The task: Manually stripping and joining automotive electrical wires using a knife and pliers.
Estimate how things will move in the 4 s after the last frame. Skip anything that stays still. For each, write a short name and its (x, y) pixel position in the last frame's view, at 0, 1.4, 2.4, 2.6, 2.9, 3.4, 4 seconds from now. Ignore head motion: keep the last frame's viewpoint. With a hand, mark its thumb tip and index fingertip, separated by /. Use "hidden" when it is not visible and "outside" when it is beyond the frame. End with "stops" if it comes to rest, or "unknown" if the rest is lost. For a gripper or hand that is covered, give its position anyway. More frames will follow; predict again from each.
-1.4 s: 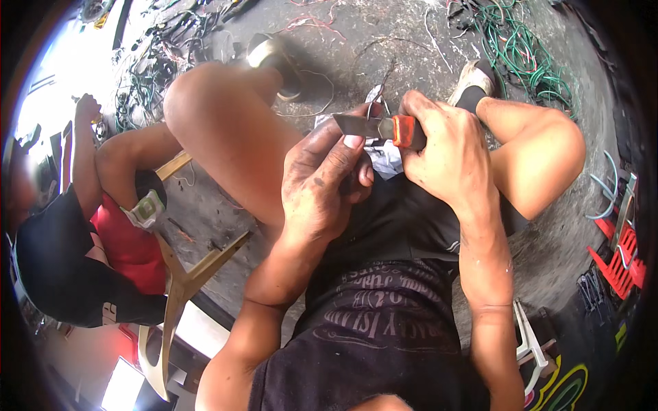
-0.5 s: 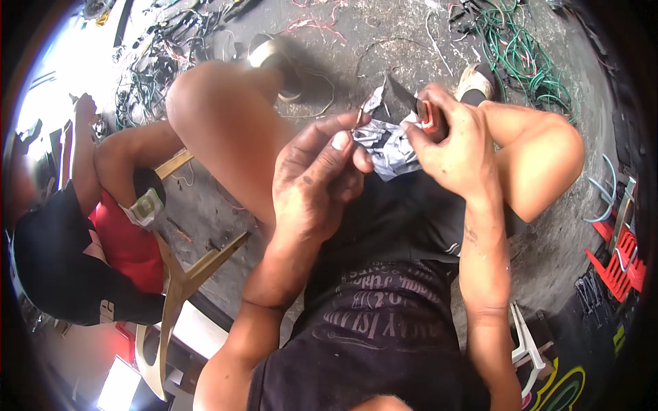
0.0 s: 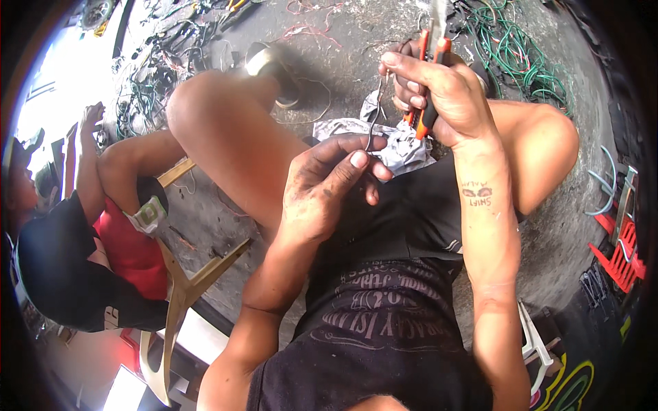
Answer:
orange and black utility knife: (432, 67) (441, 116) (465, 91) (398, 141) (394, 137) (434, 114) (390, 130)
thin black electrical wire: (376, 111) (361, 116) (355, 109) (362, 111) (369, 111) (357, 114) (370, 109)
left hand: (363, 149)/(377, 139) (353, 145)/(361, 124) (343, 145)/(353, 118) (353, 140)/(360, 115) (353, 142)/(365, 123) (342, 137)/(356, 112) (355, 138)/(364, 115)
right hand: (388, 53)/(392, 64) (440, 114)/(440, 104) (460, 96)/(462, 89) (411, 133)/(408, 121) (408, 136)/(404, 119) (432, 113)/(434, 103) (407, 129)/(406, 114)

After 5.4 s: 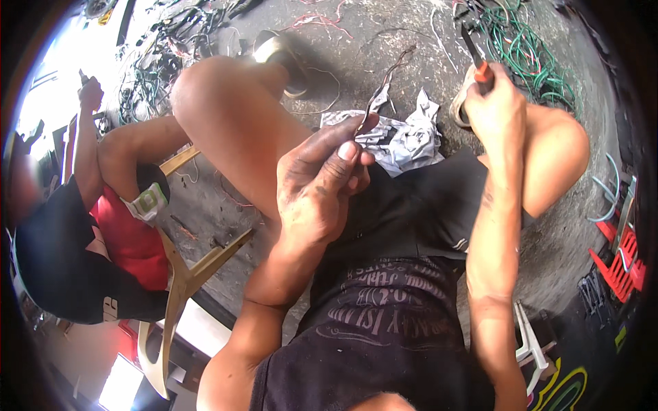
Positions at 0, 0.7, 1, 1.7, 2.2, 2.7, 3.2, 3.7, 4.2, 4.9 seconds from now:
orange and black utility knife: (482, 73) (404, 131) (478, 83) (415, 133) (445, 121) (415, 136) (474, 95) (421, 136) (489, 78) (417, 132)
thin black electrical wire: (370, 105) (386, 105) (386, 117) (400, 108) (390, 109) (399, 111) (391, 122) (401, 115) (391, 123) (395, 115)
left hand: (353, 138)/(361, 108) (369, 138)/(380, 110) (364, 146)/(377, 116) (380, 145)/(387, 119) (370, 139)/(380, 108) (379, 146)/(392, 124) (375, 152)/(383, 116) (384, 155)/(395, 119) (377, 156)/(385, 119) (379, 154)/(389, 117)
right hand: (473, 76)/(479, 69) (422, 129)/(419, 108) (472, 85)/(479, 79) (419, 136)/(419, 105) (441, 117)/(444, 105) (418, 134)/(420, 113) (463, 94)/(463, 86) (435, 132)/(431, 118) (479, 83)/(481, 76) (428, 127)/(427, 116)

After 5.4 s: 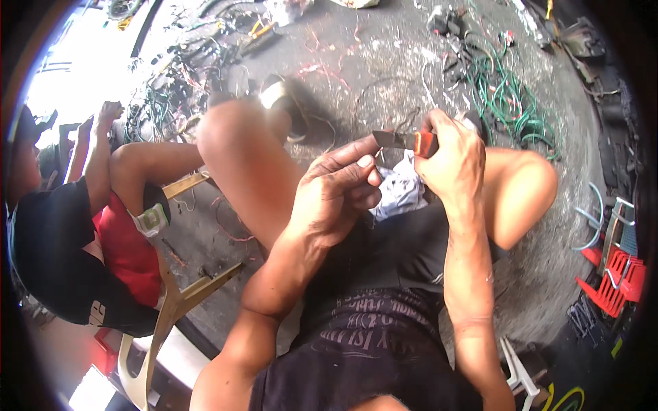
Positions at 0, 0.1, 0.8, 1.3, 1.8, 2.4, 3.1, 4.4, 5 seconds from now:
orange and black utility knife: (421, 143) (432, 130) (446, 25) (444, 7) (492, 18) (522, 20) (423, 33) (436, 44) (432, 42)
thin black electrical wire: (381, 151) (381, 136) (397, 40) (417, 5) (427, 28) (441, 11) (403, 4) (415, 7) (423, 7)
left hand: (366, 157)/(378, 137) (368, 145)/(382, 121) (376, 39)/(391, 33) outside (404, 13)/(402, 30) (405, 14)/(419, 30) (398, 23)/(408, 26) (402, 17)/(418, 12) (411, 20)/(416, 10)
right hand: (421, 137)/(431, 123) (431, 121)/(443, 110) (411, 32)/(412, 30) (430, 6)/outside (447, 33)/(443, 30) (486, 11)/(479, 7) (434, 40)/(433, 30) (446, 45)/(442, 24) (451, 45)/(444, 25)

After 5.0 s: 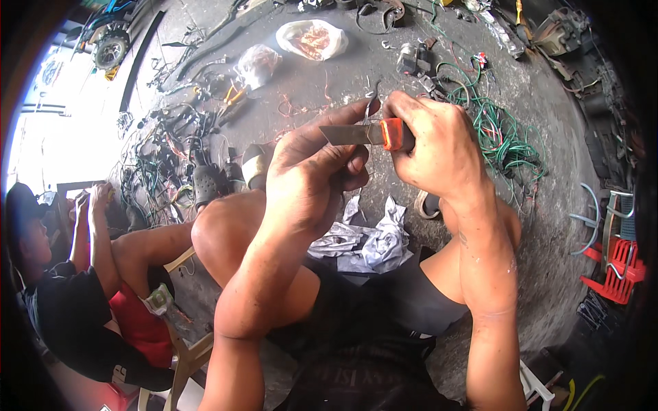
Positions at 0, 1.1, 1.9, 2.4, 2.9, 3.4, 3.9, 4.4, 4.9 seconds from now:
orange and black utility knife: (387, 135) (401, 103) (399, 130) (399, 124) (402, 130) (396, 126) (434, 105) (396, 131) (394, 127)
thin black electrical wire: (369, 107) (382, 89) (376, 105) (379, 104) (370, 109) (378, 107) (371, 114) (374, 108) (374, 108)
left hand: (353, 137)/(364, 106) (371, 114)/(381, 104) (363, 124)/(374, 106) (367, 129)/(377, 112) (352, 132)/(369, 112) (361, 132)/(377, 112) (353, 131)/(369, 114) (366, 127)/(377, 107) (367, 125)/(378, 109)
right hand: (407, 133)/(399, 111) (413, 102)/(412, 86) (416, 129)/(411, 109) (416, 120)/(414, 102) (413, 123)/(412, 107) (409, 128)/(405, 105) (422, 108)/(434, 94) (406, 134)/(403, 112) (399, 131)/(397, 110)

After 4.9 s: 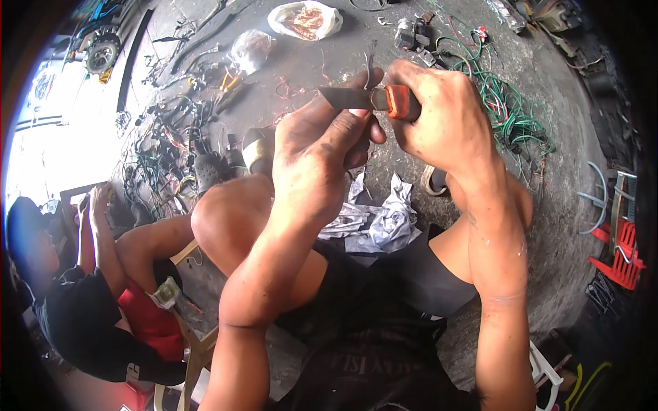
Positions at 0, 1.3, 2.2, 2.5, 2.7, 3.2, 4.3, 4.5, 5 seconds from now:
orange and black utility knife: (392, 101) (414, 83) (403, 96) (400, 102) (401, 100) (480, 44) (461, 57) (473, 50) (386, 90)
thin black electrical wire: (368, 80) (368, 76) (379, 77) (374, 88) (377, 87) (360, 85) (395, 80) (406, 82) (371, 64)
left hand: (361, 98)/(373, 82) (354, 106)/(370, 82) (364, 102)/(379, 93) (355, 99)/(373, 110) (365, 112)/(380, 108) (337, 105)/(360, 84) (369, 103)/(383, 98) (382, 110)/(396, 108) (350, 91)/(367, 89)
right hand: (398, 105)/(395, 83) (426, 75)/(430, 62) (419, 99)/(417, 80) (416, 99)/(413, 80) (415, 97)/(413, 77) (460, 48)/(471, 43) (422, 37)/(425, 48) (430, 29)/(433, 42) (398, 95)/(396, 84)

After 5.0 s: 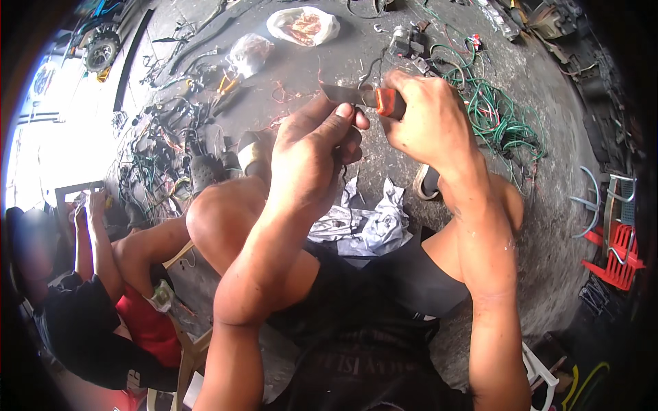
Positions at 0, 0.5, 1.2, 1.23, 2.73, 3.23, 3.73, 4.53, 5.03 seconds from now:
orange and black utility knife: (380, 100) (412, 52) (385, 99) (386, 99) (377, 104) (453, 50) (379, 103) (411, 77) (377, 107)
thin black electrical wire: (367, 76) (357, 80) (365, 76) (366, 76) (357, 77) (339, 74) (355, 78) (345, 78) (345, 84)
left hand: (346, 102)/(363, 101) (343, 104)/(364, 94) (346, 103)/(363, 87) (346, 103)/(364, 87) (341, 107)/(358, 88) (318, 108)/(332, 89) (340, 110)/(356, 92) (324, 102)/(341, 89) (331, 109)/(342, 93)
right hand: (392, 105)/(390, 94) (430, 54)/(435, 45) (398, 106)/(398, 89) (398, 105)/(398, 88) (387, 111)/(388, 90) (445, 46)/(460, 39) (388, 108)/(388, 91) (416, 76)/(419, 63) (388, 109)/(389, 93)

